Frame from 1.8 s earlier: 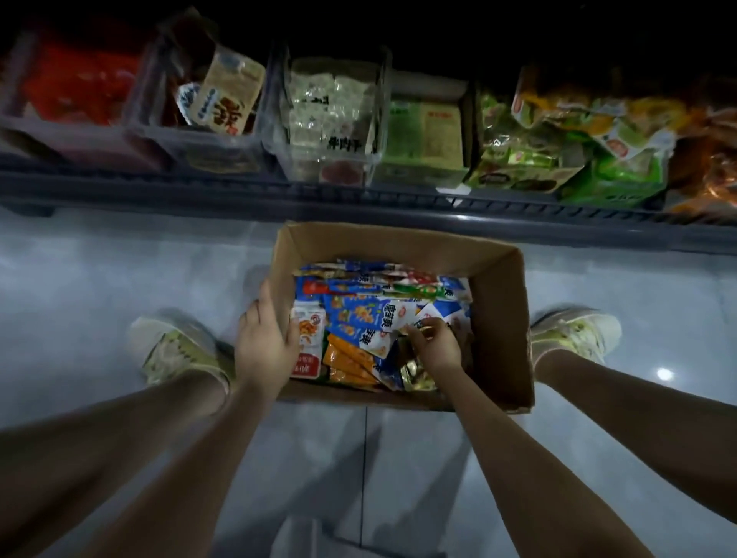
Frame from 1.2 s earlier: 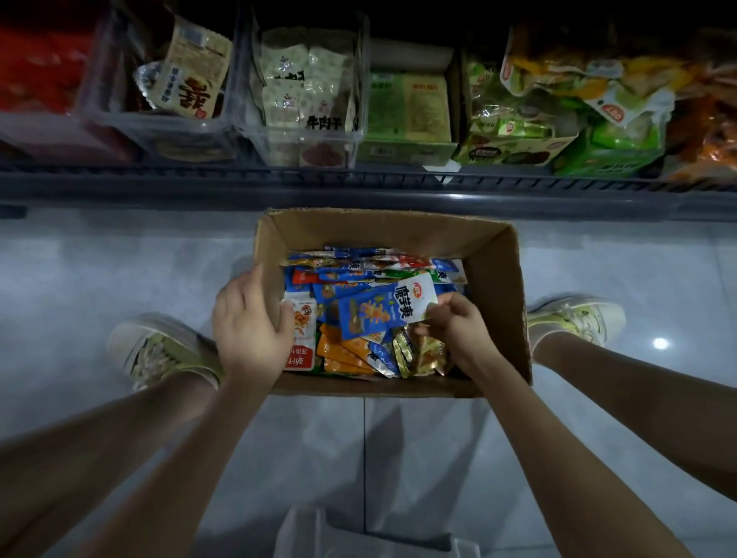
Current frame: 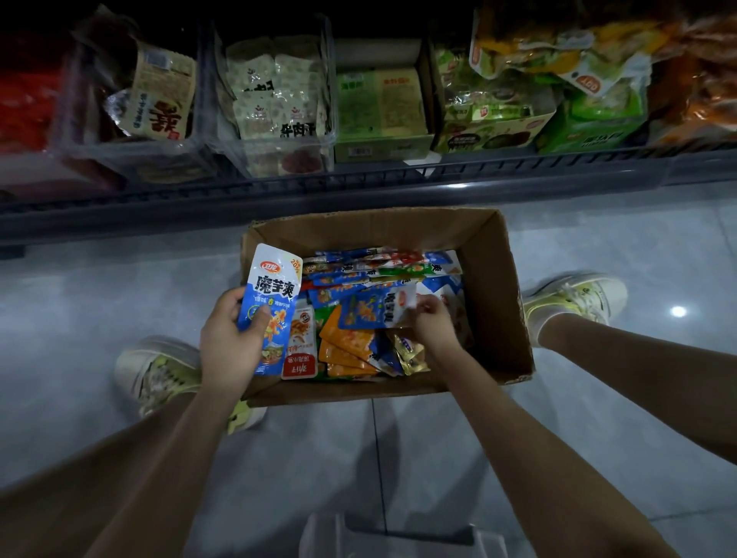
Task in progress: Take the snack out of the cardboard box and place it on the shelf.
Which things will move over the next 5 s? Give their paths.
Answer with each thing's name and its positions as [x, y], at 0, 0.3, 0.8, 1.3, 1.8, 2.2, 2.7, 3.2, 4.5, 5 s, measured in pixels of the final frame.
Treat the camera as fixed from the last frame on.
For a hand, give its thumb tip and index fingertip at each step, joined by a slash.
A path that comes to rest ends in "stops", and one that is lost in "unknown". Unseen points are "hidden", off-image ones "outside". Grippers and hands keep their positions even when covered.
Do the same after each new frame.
blue snack packet: [271, 308] [300, 304] [238, 281] [205, 268] [213, 268] [218, 271] [229, 262] [236, 169] hidden hidden
blue snack packet: [375, 307] [372, 352] [273, 292] [239, 263] [246, 259] [250, 272] [266, 318] hidden hidden hidden
pair of blue snack packets: hidden hidden [353, 291] [346, 289] [342, 286] [361, 303] [418, 274] [390, 167] hidden hidden
red snack packet: [299, 286] [299, 286] [299, 286] [299, 286] [299, 286] [315, 310] [358, 325] [345, 306] outside outside
left hand: [266, 302]/[255, 290] [296, 302]/[289, 289] [252, 291]/[235, 278] [220, 270]/[201, 261] [228, 269]/[209, 258] [233, 276]/[211, 263] [248, 288]/[220, 271] [279, 186]/[271, 171] unknown
right hand: [407, 313]/[407, 306] [416, 321]/[418, 311] [372, 305]/[371, 297] [341, 294]/[354, 292] [345, 288]/[354, 287] [371, 315]/[382, 316] [433, 289]/[443, 290] [432, 179]/[459, 192] unknown

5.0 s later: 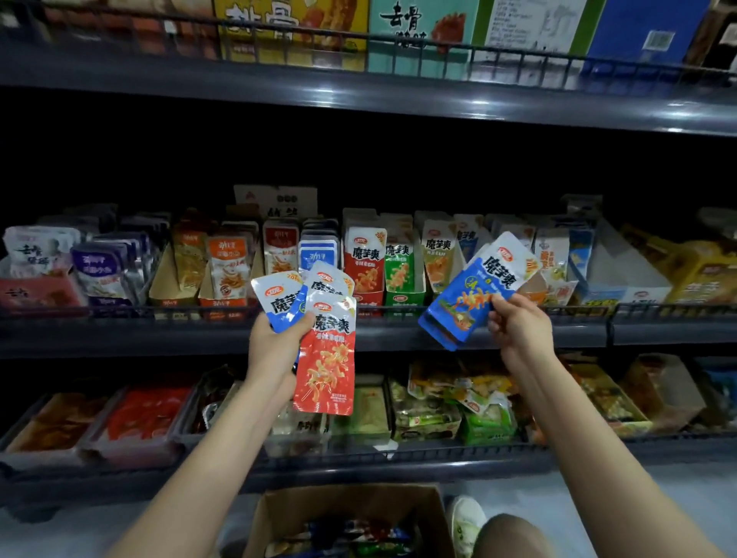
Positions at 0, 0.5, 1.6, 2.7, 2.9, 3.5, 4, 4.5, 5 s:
blue snack packet: [283, 307] [361, 242] [383, 248] [386, 246] [389, 250] [403, 267] [380, 291] [392, 311] [509, 239]
blue snack packet: [327, 285] [399, 229] [418, 235] [420, 236] [424, 238] [449, 255] [424, 272] [423, 287] [512, 237]
pair of blue snack packets: [478, 291] [500, 239] [490, 256] [469, 242] stops
red snack packet: [327, 354] [391, 291] [405, 296] [407, 294] [409, 299] [419, 326] [398, 338] [398, 352] [385, 306]
left hand: [314, 311]/[301, 307] [385, 251]/[370, 248] [404, 258]/[391, 251] [406, 257]/[396, 249] [410, 260]/[398, 254] [422, 282]/[412, 274] [398, 322]/[392, 299] [401, 333]/[408, 316] [387, 290]/[383, 279]
right hand: [491, 297]/[501, 297] [510, 248]/[510, 248] [501, 240]/[506, 242] [473, 249]/[473, 230] [490, 257]/[493, 236] [444, 282]/[455, 265] [425, 282]/[422, 289] [427, 303]/[424, 303] [544, 233]/[547, 233]

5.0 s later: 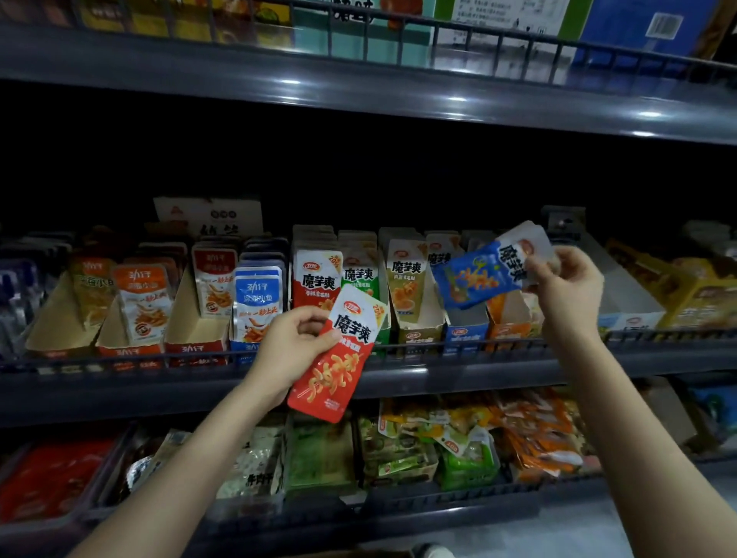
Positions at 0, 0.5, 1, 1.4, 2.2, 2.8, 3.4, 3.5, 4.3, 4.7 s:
blue snack packet: [489, 269] [464, 289] [463, 296] [451, 274] [445, 275] stops
blue snack packet: [493, 267] [464, 289] [463, 296] [451, 274] [445, 275] stops
red snack packet: [337, 354] [344, 345] [350, 344] [346, 339] [356, 328] [351, 332] [319, 391] [329, 356] [315, 295] [314, 294]
left hand: [341, 332]/[336, 318] [346, 323]/[343, 308] [354, 322]/[350, 308] [352, 321]/[347, 305] [358, 306]/[352, 290] [351, 307]/[343, 293] [321, 368]/[320, 353] [295, 355]/[296, 344] [262, 337]/[234, 323] [263, 337]/[232, 325]
right hand: [531, 258]/[535, 260] [476, 275]/[481, 252] [470, 273]/[474, 260] [473, 257]/[471, 256] [462, 258]/[464, 247] [465, 290]/[476, 256] [344, 357]/[341, 343] [357, 324]/[352, 314] [323, 267]/[325, 243] [329, 275]/[334, 248]

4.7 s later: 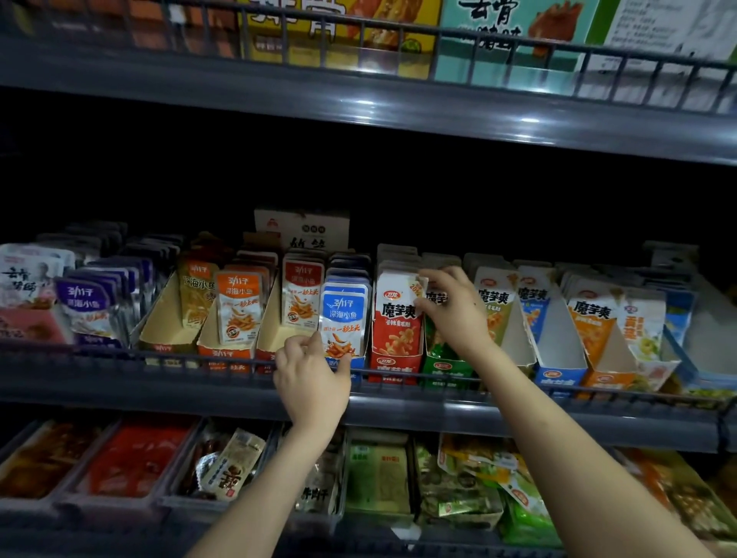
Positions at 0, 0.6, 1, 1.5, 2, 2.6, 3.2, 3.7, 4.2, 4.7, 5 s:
left hand: [345, 353]/[316, 338] [274, 530]/[266, 506] outside outside outside outside outside outside outside outside outside
right hand: [415, 298]/[421, 270] [452, 504]/[450, 491] outside outside outside outside outside outside outside outside outside

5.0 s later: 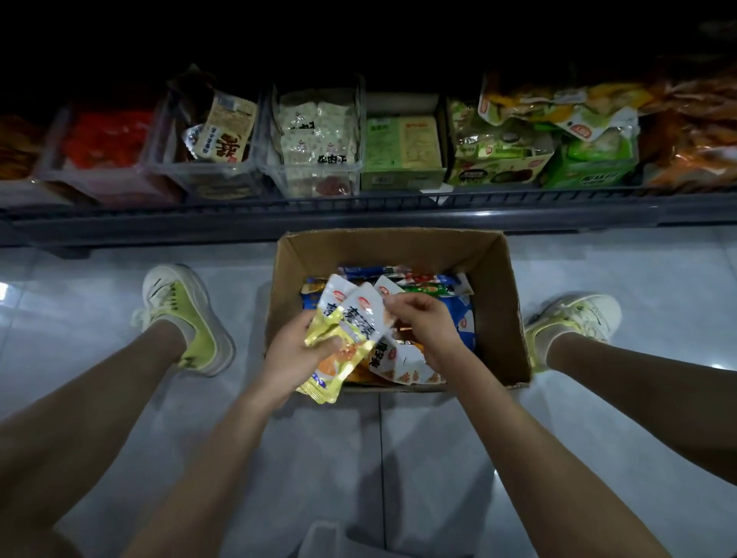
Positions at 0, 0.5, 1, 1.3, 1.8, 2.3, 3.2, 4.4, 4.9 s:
yellow snack packet: [328, 313] [275, 289] [282, 280] [327, 256] outside outside outside outside outside
yellow snack packet: [347, 342] [296, 299] [309, 302] [334, 260] outside outside outside outside outside
blue snack packet: [387, 292] [371, 316] [406, 299] [496, 234] outside outside outside hidden outside
left hand: [342, 338]/[337, 321] [291, 303]/[288, 295] [301, 294]/[301, 287] [322, 239]/[324, 235] outside outside outside outside outside
right hand: [383, 305]/[388, 307] [384, 312]/[392, 312] [432, 290]/[429, 287] [557, 214]/[548, 208] outside unknown

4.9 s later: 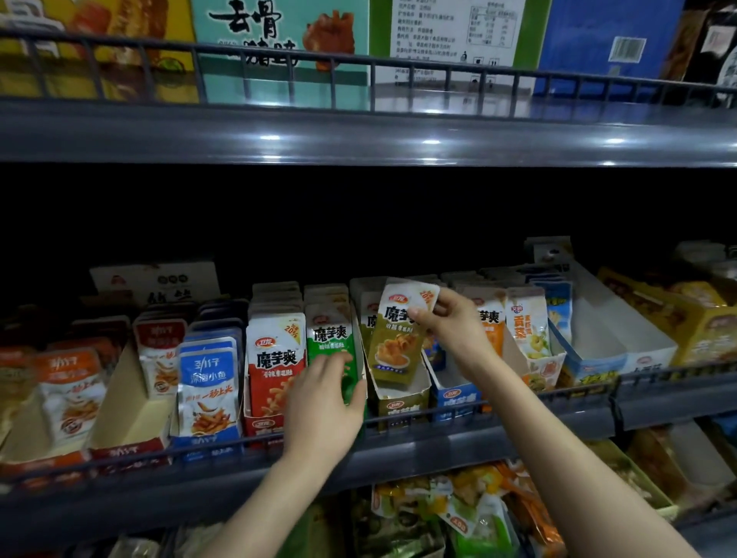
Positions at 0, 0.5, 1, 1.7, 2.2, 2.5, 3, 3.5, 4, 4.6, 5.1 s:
yellow snack packet: [400, 334] [387, 343] [387, 343] [385, 356] stops
yellow snack packet: [400, 334] [387, 343] [387, 343] [385, 356] stops
left hand: [365, 371]/[351, 341] [388, 376]/[360, 343] [387, 377]/[362, 343] outside outside outside outside outside outside outside outside
right hand: [410, 310]/[409, 299] [384, 314]/[390, 315] [395, 320]/[418, 312] outside outside outside outside outside outside outside outside

